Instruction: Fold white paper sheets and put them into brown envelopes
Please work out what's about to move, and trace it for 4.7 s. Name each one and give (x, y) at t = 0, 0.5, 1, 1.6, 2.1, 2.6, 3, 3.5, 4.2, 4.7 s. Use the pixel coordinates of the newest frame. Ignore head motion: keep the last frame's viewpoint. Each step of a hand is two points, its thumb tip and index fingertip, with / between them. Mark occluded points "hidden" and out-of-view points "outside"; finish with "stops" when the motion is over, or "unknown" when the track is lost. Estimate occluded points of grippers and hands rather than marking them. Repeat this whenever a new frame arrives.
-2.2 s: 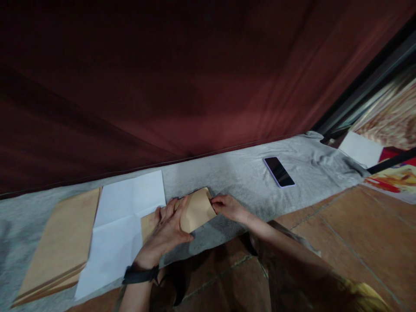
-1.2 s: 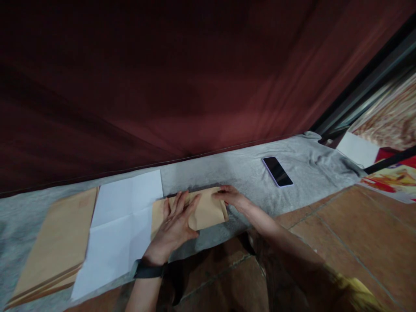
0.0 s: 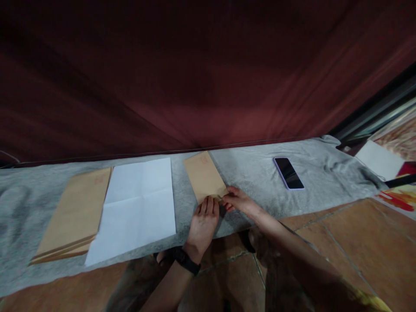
left hand: (212, 212)/(218, 203) (212, 212)/(216, 208) (209, 212)/(213, 206) (207, 207)/(209, 206) (204, 206)/(205, 207) (203, 205)/(202, 204) (210, 214)/(217, 201) (216, 218)/(223, 201) (219, 222)/(220, 203) (219, 223)/(217, 201)
right hand: (222, 201)/(222, 196) (228, 208)/(220, 192) (228, 207)/(220, 200) (225, 198)/(224, 201) (225, 197)/(225, 200) (224, 197)/(226, 198) (224, 197)/(226, 198) (224, 197)/(226, 196) (212, 222)/(208, 201) (216, 225)/(216, 200)

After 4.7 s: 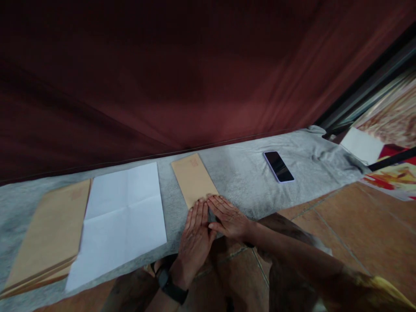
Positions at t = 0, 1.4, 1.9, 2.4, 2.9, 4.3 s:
brown envelope: (194, 180) (195, 180) (195, 180) (196, 180) (214, 160) (253, 173)
left hand: (212, 225)/(208, 204) (187, 220)/(194, 207) (188, 219)/(196, 206) (189, 217)/(197, 208) (186, 203)/(182, 186) (163, 206)/(160, 196)
right hand: (209, 228)/(207, 203) (205, 215)/(199, 209) (203, 214)/(198, 208) (203, 214)/(198, 208) (231, 175)/(227, 174) (271, 204)/(271, 202)

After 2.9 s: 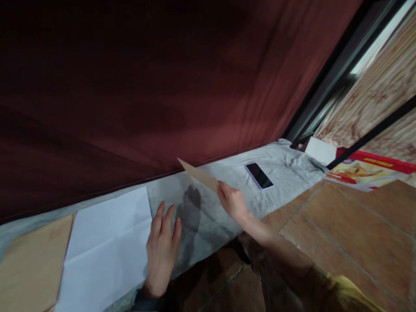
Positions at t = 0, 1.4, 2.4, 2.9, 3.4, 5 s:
brown envelope: (203, 178) (240, 185) stops
white paper sheet: (107, 245) (107, 245) (118, 243) (125, 241) (183, 221) (192, 209)
left hand: (179, 221)/(175, 205) (156, 229)/(153, 219) (82, 266)/(87, 259) (83, 257)/(81, 249) (139, 236)/(151, 217) (168, 233)/(173, 233)
right hand: (219, 189)/(215, 189) (257, 210)/(258, 209) (157, 236)/(146, 228) (161, 228)/(158, 226) (209, 212)/(209, 208) (217, 205)/(214, 199)

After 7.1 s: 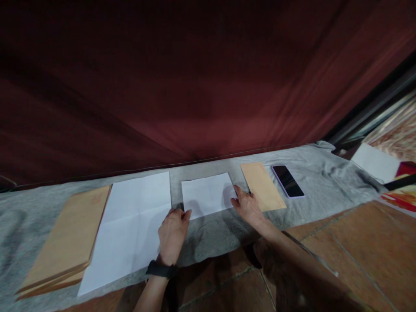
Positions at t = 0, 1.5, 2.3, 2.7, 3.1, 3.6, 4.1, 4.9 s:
left hand: (188, 212)/(185, 219) (195, 211)/(189, 206) (223, 237)/(211, 212) (223, 238)/(211, 213) (225, 240)/(208, 214) (222, 240)/(204, 215) (218, 238)/(199, 215) (209, 236)/(202, 214)
right hand: (235, 200)/(234, 188) (205, 237)/(201, 215) (213, 234)/(204, 218) (215, 231)/(211, 212) (219, 231)/(217, 209) (225, 227)/(223, 206) (231, 223)/(231, 203) (208, 237)/(207, 213)

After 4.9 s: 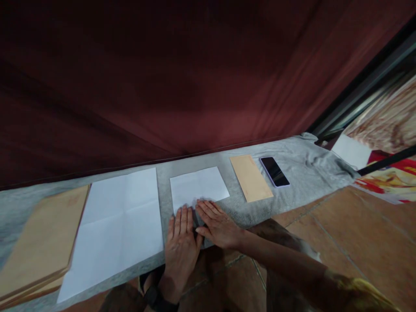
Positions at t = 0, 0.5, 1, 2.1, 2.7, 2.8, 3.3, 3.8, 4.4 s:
white paper sheet: (198, 188) (198, 189) (197, 188) (199, 190) (194, 199) (191, 205) (196, 207) (198, 208) (198, 201)
left hand: (198, 229)/(191, 209) (199, 228)/(184, 210) (186, 217)/(184, 210) (189, 208)/(185, 204) (156, 206)/(164, 199) (160, 208)/(166, 198) (175, 221)/(177, 211) (182, 232)/(183, 216) (183, 218)/(184, 218)
right hand: (198, 230)/(196, 207) (212, 221)/(213, 199) (217, 217)/(221, 196) (207, 212)/(199, 201) (219, 199)/(207, 197) (217, 203)/(205, 202) (218, 211)/(205, 207) (220, 214)/(209, 212) (218, 207)/(217, 205)

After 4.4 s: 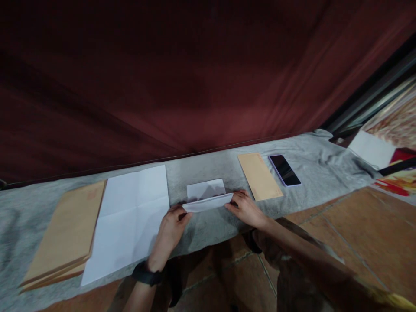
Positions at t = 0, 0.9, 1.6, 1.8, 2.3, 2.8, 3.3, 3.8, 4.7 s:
left hand: (192, 214)/(193, 214) (192, 206)/(189, 214) (191, 206)/(189, 212) (191, 207)/(189, 212) (191, 206)/(188, 212) (192, 205)/(188, 209) (218, 225)/(208, 205) (222, 234)/(204, 210) (219, 232)/(200, 211)
right hand: (226, 205)/(225, 202) (226, 200)/(225, 185) (227, 199)/(224, 187) (226, 200)/(223, 190) (214, 212)/(211, 200) (204, 233)/(201, 211) (210, 230)/(201, 212) (213, 227)/(206, 209) (225, 225)/(225, 203)

